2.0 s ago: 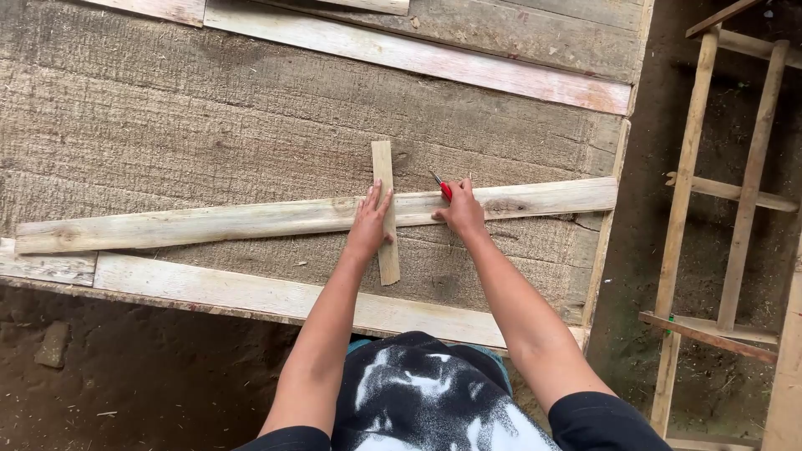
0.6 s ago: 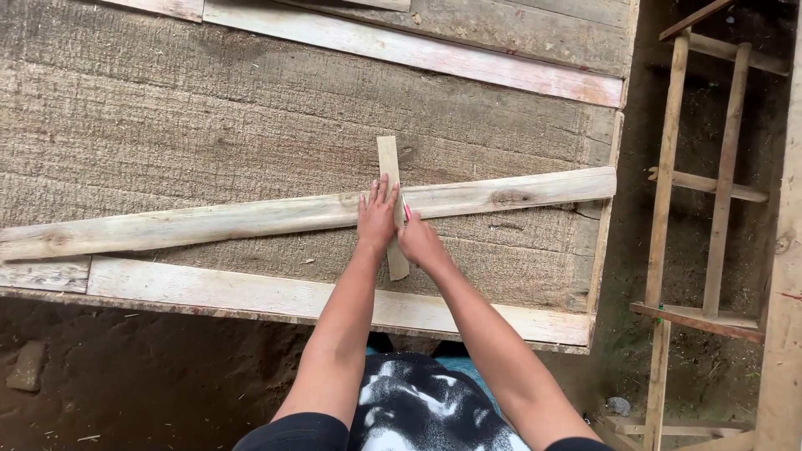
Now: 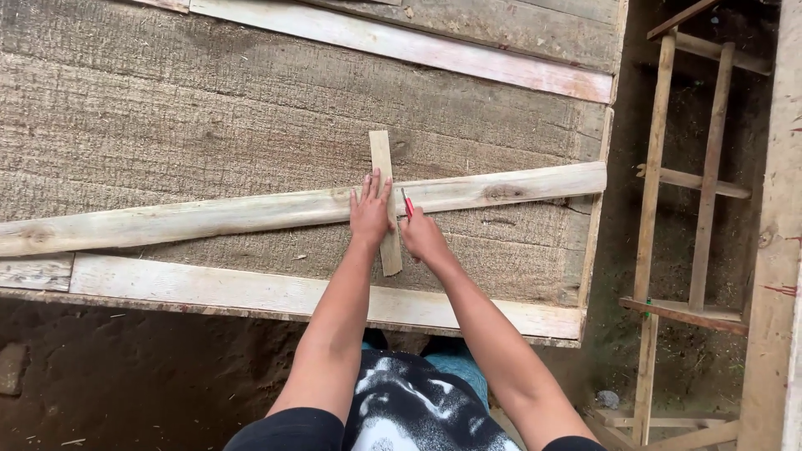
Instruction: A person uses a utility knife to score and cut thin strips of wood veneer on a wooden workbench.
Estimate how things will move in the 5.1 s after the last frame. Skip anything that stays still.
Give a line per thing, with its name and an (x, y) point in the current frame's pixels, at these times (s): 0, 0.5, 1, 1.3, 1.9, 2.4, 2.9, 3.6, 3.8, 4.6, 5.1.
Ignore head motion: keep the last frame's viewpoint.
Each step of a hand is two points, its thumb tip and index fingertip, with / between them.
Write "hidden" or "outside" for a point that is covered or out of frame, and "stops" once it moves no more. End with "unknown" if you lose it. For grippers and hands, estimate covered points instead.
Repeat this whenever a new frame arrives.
red utility knife: (409, 207) (399, 199) (400, 220) (403, 234) (400, 199) (399, 197) (398, 196) (404, 233) (411, 217) (395, 199) (397, 221)
left hand: (393, 232)/(389, 182) (394, 220)/(390, 183) (392, 228)/(391, 180) (394, 229)/(390, 180) (394, 219)/(390, 182) (392, 215)/(391, 182) (391, 216)/(391, 182) (393, 229)/(390, 181) (393, 231)/(390, 181) (396, 215)/(391, 183) (391, 230)/(391, 182)
right hand: (404, 223)/(410, 225) (392, 217)/(400, 217) (393, 237)/(400, 233) (400, 252)/(407, 250) (398, 216)/(404, 215) (393, 212)/(403, 211) (393, 213)/(402, 212) (390, 254)/(404, 249) (412, 228)/(415, 218) (395, 213)/(393, 191) (393, 239)/(395, 210)

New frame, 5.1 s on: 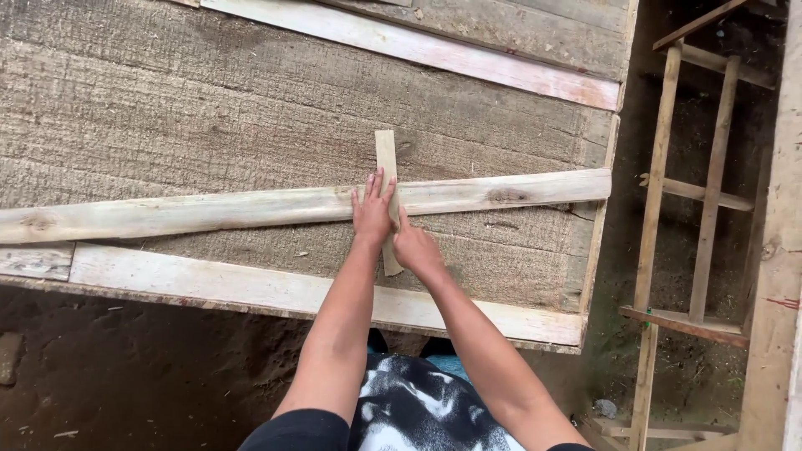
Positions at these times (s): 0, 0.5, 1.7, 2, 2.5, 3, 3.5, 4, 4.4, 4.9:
red utility knife: (400, 220) (412, 231) (400, 197) (401, 213) (412, 228) (406, 199) (404, 209) (407, 236) (409, 201) (409, 191)
right hand: (396, 239)/(399, 209) (410, 243)/(410, 219) (396, 211)/(393, 189) (396, 225)/(397, 202) (411, 239)/(410, 219) (398, 215)/(404, 217) (395, 224)/(406, 222) (400, 250)/(410, 250) (403, 215)/(408, 223) (403, 209)/(409, 215)

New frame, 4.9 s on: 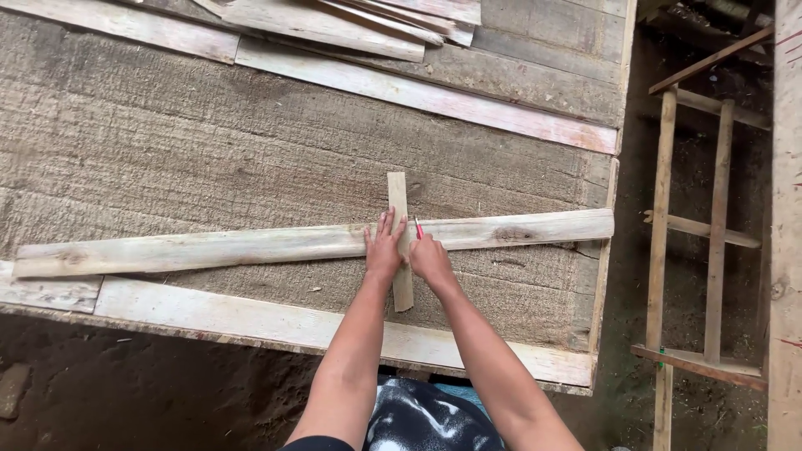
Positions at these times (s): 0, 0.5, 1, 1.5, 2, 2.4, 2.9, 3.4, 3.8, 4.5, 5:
red utility knife: (419, 231) (413, 234) (414, 255) (423, 274) (420, 265) (446, 235) (443, 193) (447, 210) (447, 197) (460, 200) (435, 209)
short narrow wooden guide strip: (400, 241) (401, 240) (399, 240) (401, 240) (397, 240) (411, 225) (420, 134) stops
long pale veneer strip: (305, 243) (305, 243) (305, 243) (305, 243) (309, 244) (309, 245) (309, 246) (313, 238) (319, 218) (319, 214) (312, 206)
left hand: (404, 263)/(406, 218) (408, 251)/(406, 220) (402, 261)/(405, 221) (406, 263)/(404, 218) (389, 257)/(386, 223) (392, 260)/(392, 225) (396, 263)/(402, 225) (400, 254)/(408, 217) (397, 232)/(411, 199) (392, 227)/(407, 194) (385, 218)/(400, 188)
right hand: (413, 247)/(418, 253) (407, 251)/(413, 256) (408, 266)/(415, 272) (400, 287)/(422, 284) (404, 287)/(416, 279) (435, 258)/(435, 252) (434, 209)/(435, 206) (435, 224)/(441, 214) (435, 215)/(443, 207) (443, 208)/(449, 197) (437, 239)/(438, 200)

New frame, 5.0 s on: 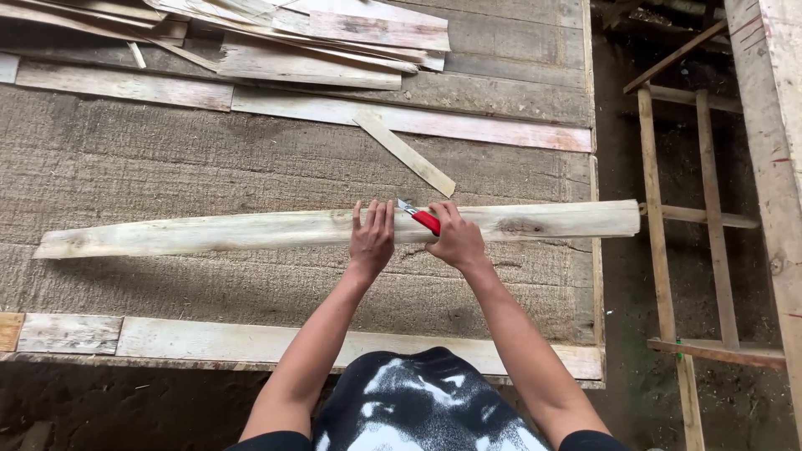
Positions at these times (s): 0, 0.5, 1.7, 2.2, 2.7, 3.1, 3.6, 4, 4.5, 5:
red utility knife: (425, 219) (426, 213) (427, 205) (432, 199) (488, 212) (498, 236) (493, 245) (494, 245) (492, 242) (477, 238)
long pale veneer strip: (309, 227) (309, 221) (304, 214) (298, 207) (301, 208) (306, 224) (300, 228) (300, 227) (301, 225) (286, 224)
left hand: (380, 233)/(390, 203) (379, 223)/(388, 193) (368, 220)/(371, 179) (365, 209)/(374, 166) (369, 211)/(384, 170) (398, 240)/(400, 204) (409, 243)/(395, 215) stops
right hand: (430, 246)/(427, 210) (430, 240)/(427, 203) (424, 230)/(420, 188) (411, 220)/(427, 178) (468, 198)/(471, 207) (474, 228)/(486, 232) (471, 236)/(482, 242) (473, 237)/(489, 242) (471, 235)/(487, 239) (458, 227)/(469, 225)

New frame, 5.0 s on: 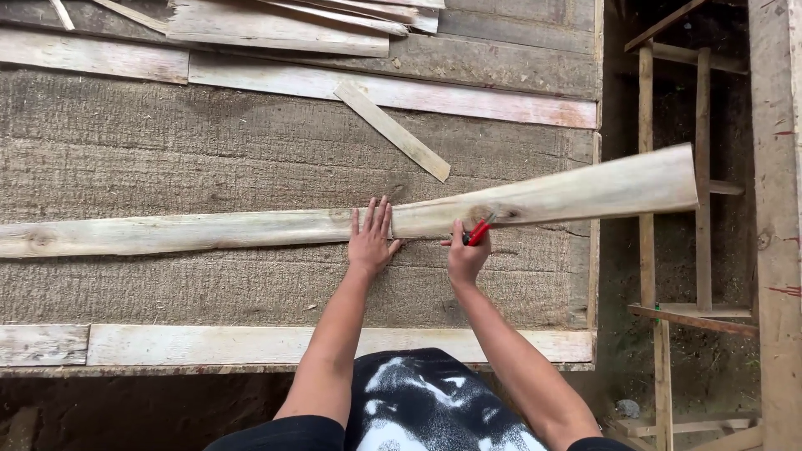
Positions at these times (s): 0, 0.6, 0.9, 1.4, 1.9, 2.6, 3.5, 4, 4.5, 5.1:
red utility knife: (477, 233) (498, 221) (503, 231) (514, 224) (480, 203) (444, 213) (418, 181) (389, 154) (377, 148) (380, 162)
long pale veneer strip: (269, 229) (197, 233) (199, 239) (190, 232) stops
shorter veneer piece with dark knot: hidden (531, 189) (526, 203) (529, 194) (463, 136) (288, 216) (260, 188) (255, 191) stops
left hand: (402, 241)/(388, 207) (397, 243)/(387, 207) (387, 253)/(386, 210) (381, 233)/(386, 194) (430, 226)/(426, 193) (343, 213)/(328, 223) (330, 179)/(320, 191) (352, 180)/(353, 154) (354, 175)/(360, 155) (348, 172)/(359, 152)
right hand: (458, 222)/(469, 218) (476, 214)/(487, 218) (483, 223)/(492, 230) (500, 210)/(505, 218) (453, 203)/(456, 197) (420, 216)/(425, 210) (404, 193)/(407, 193) (383, 164)/(390, 167) (373, 161)/(381, 165) (373, 180)/(382, 183)

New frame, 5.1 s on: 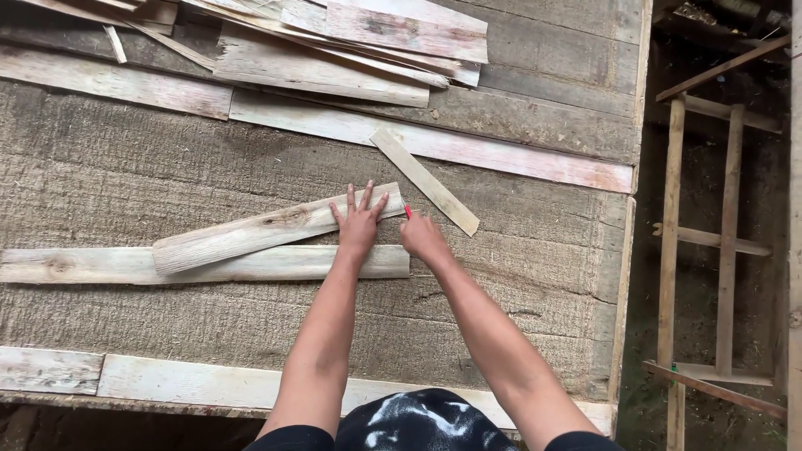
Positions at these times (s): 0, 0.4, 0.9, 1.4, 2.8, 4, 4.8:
red utility knife: (409, 213) (418, 235) (408, 198) (429, 246) (581, 378) (648, 330) (668, 343)
shorter veneer piece with dark knot: (279, 227) (278, 228) (280, 226) (282, 224) (477, 280) (589, 351) (601, 364)
left hand: (375, 218)/(388, 199) (379, 219)/(388, 199) (379, 221)/(388, 199) (381, 224)/(391, 197) (472, 289)/(467, 285) (579, 350)/(579, 334) (581, 355)/(584, 336)
right hand: (401, 231)/(409, 233) (410, 255)/(416, 256) (398, 217)/(407, 217) (424, 258)/(425, 269) (551, 383)/(553, 368) (624, 329)/(628, 313) (642, 348)/(645, 328)

